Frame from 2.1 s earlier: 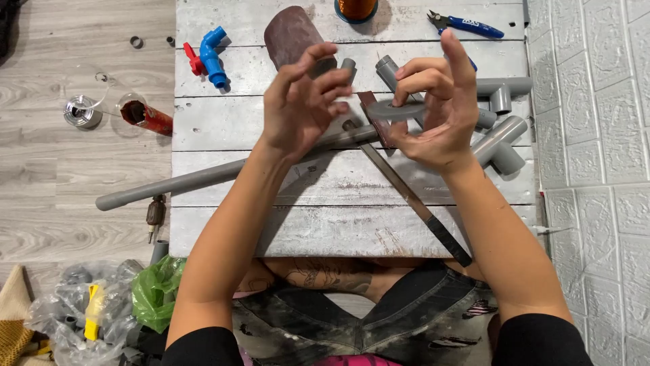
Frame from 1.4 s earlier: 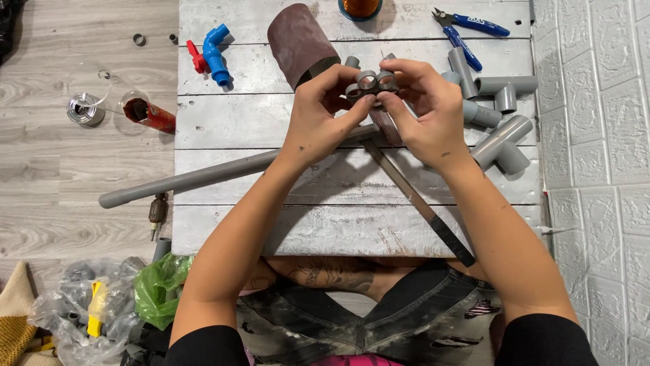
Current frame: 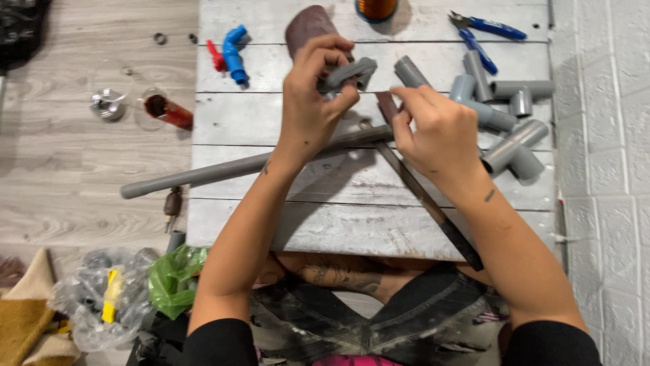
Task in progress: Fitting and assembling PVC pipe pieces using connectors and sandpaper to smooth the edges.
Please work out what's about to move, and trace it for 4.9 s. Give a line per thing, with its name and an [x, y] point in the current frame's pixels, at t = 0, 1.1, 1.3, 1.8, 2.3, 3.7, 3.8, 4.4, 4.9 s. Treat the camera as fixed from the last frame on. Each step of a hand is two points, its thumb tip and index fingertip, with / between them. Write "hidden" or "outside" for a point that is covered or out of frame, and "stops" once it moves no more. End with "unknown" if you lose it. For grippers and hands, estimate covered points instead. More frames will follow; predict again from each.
cluster of gray PVC rings: [347, 74] [151, 210] [160, 208] stops
long gray PVC pipe: [256, 164] [256, 164] [256, 164] [256, 164] [261, 160] [268, 146] [271, 152] [300, 157] [269, 122]
flat reddish-brown sandpaper strip: [389, 112] [389, 112] [389, 112] [389, 112] hidden [410, 60] [424, 63] [431, 76] [401, 74]
left hand: [353, 88]/[349, 75] [147, 209]/[143, 211] [79, 205]/[95, 207] [345, 188]/[333, 176] [367, 137]/[363, 120] [378, 114]/[377, 87] [379, 128]/[380, 99] [400, 170]/[403, 133] [377, 100]/[373, 79]
right hand: [408, 109]/[395, 91] [475, 106]/[476, 118] [511, 112]/[495, 104] outside/[502, 175] [419, 121]/[417, 101] [431, 99]/[419, 45] [436, 94]/[406, 71] [441, 98]/[431, 59] [397, 114]/[403, 64]

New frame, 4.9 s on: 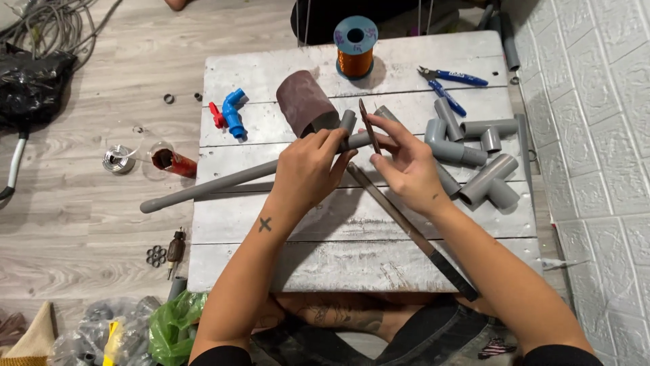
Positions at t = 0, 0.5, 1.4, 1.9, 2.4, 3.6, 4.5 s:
long gray PVC pipe: [257, 172] [257, 171] [254, 175] [252, 176] [243, 181] [247, 187] [249, 183]
flat reddish-brown sandpaper strip: [369, 126] [368, 131] [366, 133] [365, 130] [363, 139] [362, 135] [363, 132]
left hand: [351, 149]/[346, 131] [351, 147]/[342, 134] [350, 149]/[340, 137] [348, 150]/[340, 137] [342, 147]/[333, 135] stops
right hand: [369, 160]/[368, 118] [371, 149]/[370, 122] [370, 150]/[368, 125] [369, 147]/[365, 114] [370, 156]/[362, 128] [369, 152]/[360, 125] [371, 150]/[362, 125]

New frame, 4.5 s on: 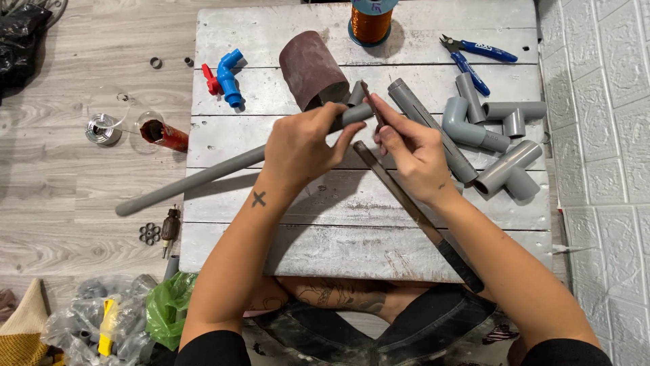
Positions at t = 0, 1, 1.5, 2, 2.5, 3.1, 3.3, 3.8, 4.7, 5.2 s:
flat reddish-brown sandpaper strip: [375, 108] [376, 103] [375, 102] [377, 103] [376, 102] [376, 103] [374, 107] [374, 112] [387, 103] [385, 120]
left hand: [356, 124]/[342, 112] [357, 127]/[352, 108] [361, 126]/[356, 109] [362, 128]/[355, 112] [362, 129]/[355, 112] [362, 126]/[354, 109] [358, 121]/[351, 105] [354, 123]/[347, 106] [359, 127]/[354, 107] [363, 134]/[365, 117]
right hand: [383, 130]/[375, 100] [381, 125]/[379, 89] [381, 129]/[380, 94] [380, 131]/[380, 93] [380, 129]/[378, 92] [380, 128]/[378, 92] [378, 131]/[376, 93] [377, 130]/[373, 97] [384, 130]/[389, 80] [381, 133]/[382, 97]

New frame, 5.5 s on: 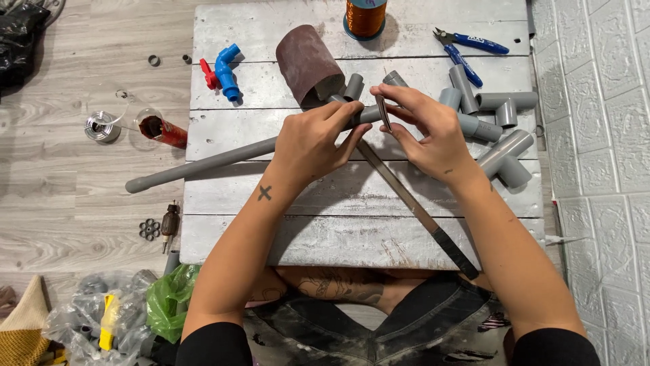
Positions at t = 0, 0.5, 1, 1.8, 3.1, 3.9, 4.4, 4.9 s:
flat reddish-brown sandpaper strip: [383, 111] [383, 113] [386, 115] [384, 114] [394, 105] [371, 103] stops
left hand: [361, 123]/[361, 105] [362, 118]/[361, 104] [363, 120]/[362, 104] [362, 120]/[361, 107] [357, 112]/[355, 99] [350, 104]/[346, 88] [350, 105]/[346, 88] [355, 108]/[353, 89]
right hand: [380, 121]/[380, 85] [381, 117]/[375, 90] [384, 110]/[377, 92] [387, 116]/[376, 98] [386, 108]/[391, 89] [378, 125]/[367, 84] [377, 118]/[367, 87] [381, 114]/[370, 83]

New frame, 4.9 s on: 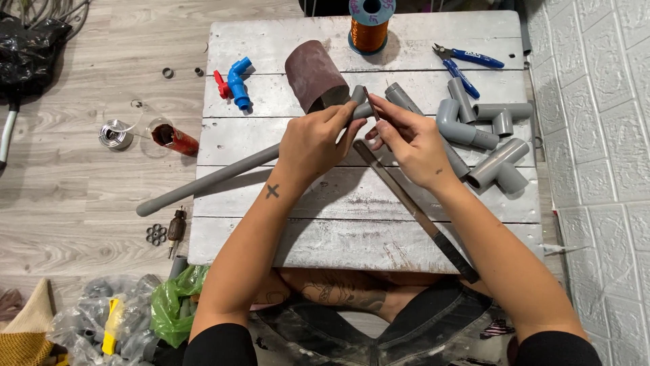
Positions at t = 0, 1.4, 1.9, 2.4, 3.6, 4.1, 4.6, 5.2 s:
flat reddish-brown sandpaper strip: [375, 116] [387, 104] [381, 111] [389, 101] [380, 112] [381, 111] [377, 114] [377, 118]
left hand: [358, 117]/[356, 101] [358, 117]/[356, 101] [361, 117]/[357, 102] [360, 119]/[361, 103] [363, 121]/[363, 110] [365, 120]/[368, 107] [359, 114]/[362, 99] [358, 113]/[364, 101]
right hand: [382, 123]/[372, 95] [397, 114]/[383, 83] [386, 124]/[377, 95] [400, 110]/[390, 83] [384, 125]/[381, 100] [385, 123]/[381, 101] [373, 140]/[375, 100] [382, 127]/[375, 104]

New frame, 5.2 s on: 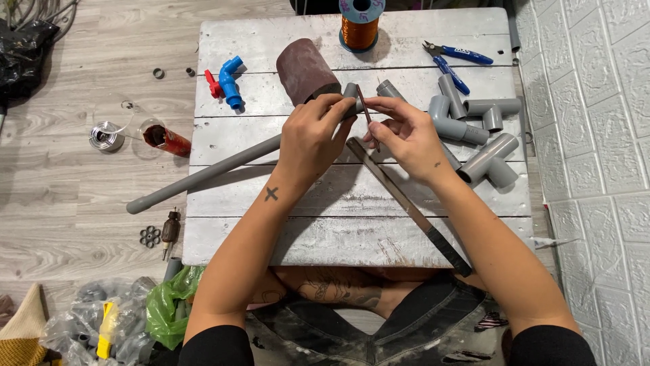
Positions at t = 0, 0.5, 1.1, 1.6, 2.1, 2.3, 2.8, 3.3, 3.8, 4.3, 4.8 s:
flat reddish-brown sandpaper strip: [368, 115] [366, 114] [365, 115] [367, 114] [369, 111] [368, 114] [367, 119] [365, 121] [388, 100] [386, 98] [364, 117]
left hand: [349, 111]/[354, 98] [350, 112]/[354, 98] [348, 110]/[351, 96] [352, 113]/[357, 99] [355, 118]/[360, 105] [355, 117]/[357, 103] [353, 117]/[356, 101] [353, 120]/[354, 107] [359, 123]/[362, 108] [356, 125]/[354, 107] [344, 112]/[343, 96]
right hand: [373, 124]/[365, 101] [374, 126]/[366, 101] [372, 129]/[366, 103] [374, 125]/[365, 101] [377, 123]/[368, 99] [376, 126]/[367, 100] [373, 126]/[365, 100] [370, 128]/[363, 101] [392, 108]/[397, 67] [392, 101]/[402, 96] [365, 135]/[359, 99]

